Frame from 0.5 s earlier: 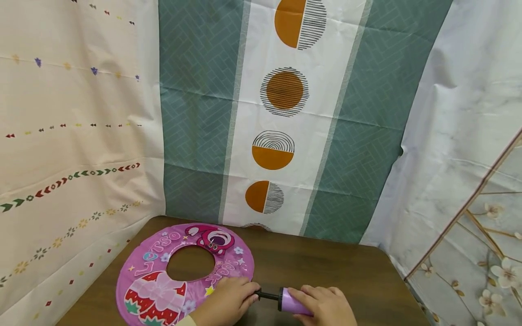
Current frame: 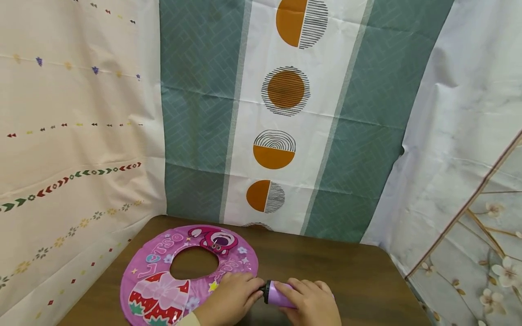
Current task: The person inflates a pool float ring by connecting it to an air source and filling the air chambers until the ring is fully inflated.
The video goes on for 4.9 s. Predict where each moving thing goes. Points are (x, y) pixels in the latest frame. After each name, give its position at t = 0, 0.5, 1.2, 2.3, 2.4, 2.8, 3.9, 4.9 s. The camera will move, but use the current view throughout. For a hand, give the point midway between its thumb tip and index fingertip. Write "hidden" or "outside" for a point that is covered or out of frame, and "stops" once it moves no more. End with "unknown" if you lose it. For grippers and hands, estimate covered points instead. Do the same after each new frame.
purple hand air pump: (282, 294) (318, 297) (286, 300) (321, 301) (305, 304) (285, 298) (310, 300) (314, 305)
right hand: (276, 300) (311, 302) (280, 305) (312, 306) (299, 308) (279, 305) (303, 305) (305, 307)

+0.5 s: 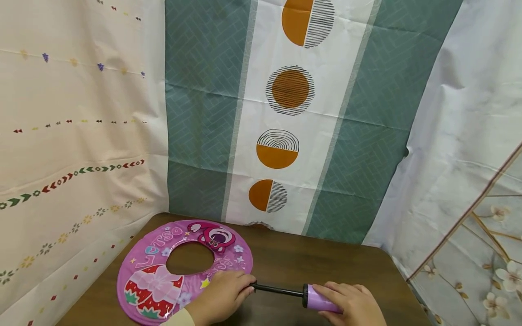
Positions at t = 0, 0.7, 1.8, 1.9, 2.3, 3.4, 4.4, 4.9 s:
pink inflatable swim ring: (178, 277) (184, 285) (181, 278) (184, 283) (187, 284) (180, 279) (179, 280) (184, 282)
purple hand air pump: (321, 298) (288, 300) (323, 302) (307, 305) (287, 298) (312, 300) (316, 305) (294, 301)
left hand: (254, 289) (265, 296) (258, 292) (262, 296) (267, 297) (257, 293) (254, 294) (262, 296)
right hand: (313, 302) (282, 305) (314, 307) (301, 308) (281, 305) (305, 305) (307, 308) (287, 305)

